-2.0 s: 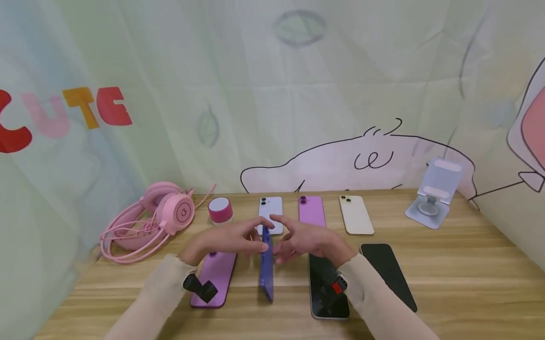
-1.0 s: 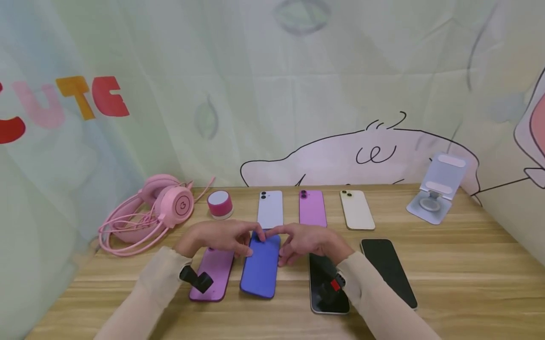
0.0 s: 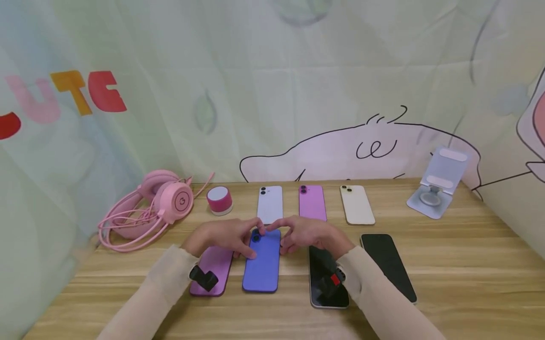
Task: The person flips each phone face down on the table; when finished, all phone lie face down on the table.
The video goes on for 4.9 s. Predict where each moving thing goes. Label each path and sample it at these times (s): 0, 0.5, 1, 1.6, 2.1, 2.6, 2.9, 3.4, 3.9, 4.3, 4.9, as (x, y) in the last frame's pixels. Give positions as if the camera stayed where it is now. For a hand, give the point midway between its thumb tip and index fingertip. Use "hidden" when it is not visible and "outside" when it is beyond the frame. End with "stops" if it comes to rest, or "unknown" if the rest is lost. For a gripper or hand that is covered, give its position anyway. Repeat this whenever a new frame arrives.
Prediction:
blue phone: (262, 260) (263, 260) (273, 266) stops
white phone with black screen: (327, 273) (327, 273) (327, 273) (327, 273) (327, 273) (329, 272) (325, 266) (325, 260) (327, 252) (329, 249) (322, 249)
left hand: (249, 245) (251, 245) (267, 246) (292, 251) (306, 250) (310, 255) (309, 252) (311, 247) (317, 240) (321, 227) (319, 232)
right hand: (264, 237) (266, 236) (280, 234) (310, 228) (321, 232) (324, 235) (320, 228) (322, 223) (323, 212) (322, 208) (316, 215)

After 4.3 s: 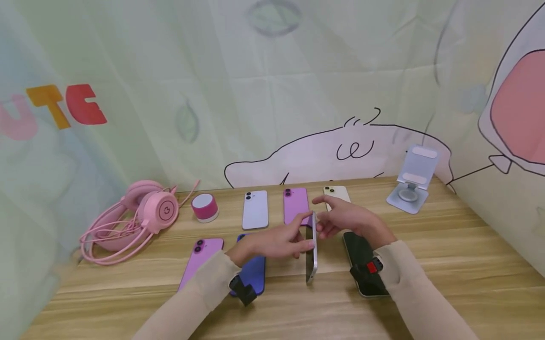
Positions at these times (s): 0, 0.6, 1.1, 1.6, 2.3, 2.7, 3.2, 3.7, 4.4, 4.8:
white phone with black screen: (312, 248) (305, 249) (301, 251) (300, 252) (302, 255) (304, 256) stops
left hand: (303, 228) (302, 232) (293, 236) (289, 242) (289, 249) (289, 252) (287, 256) (301, 258) (337, 260) (346, 255)
right hand: (304, 209) (299, 216) (297, 226) (298, 228) (301, 226) (301, 226) (301, 226) (320, 221) (362, 217) (360, 224)

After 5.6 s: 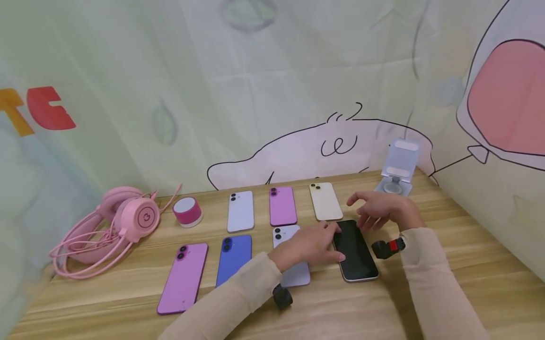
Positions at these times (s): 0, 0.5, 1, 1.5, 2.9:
white phone with black screen: (353, 250) (353, 250) (352, 246) (343, 244) (335, 251)
left hand: (331, 242) (329, 242) (331, 235) (331, 218) (317, 236)
right hand: (341, 208) (340, 214) (338, 205) (329, 202) (324, 225)

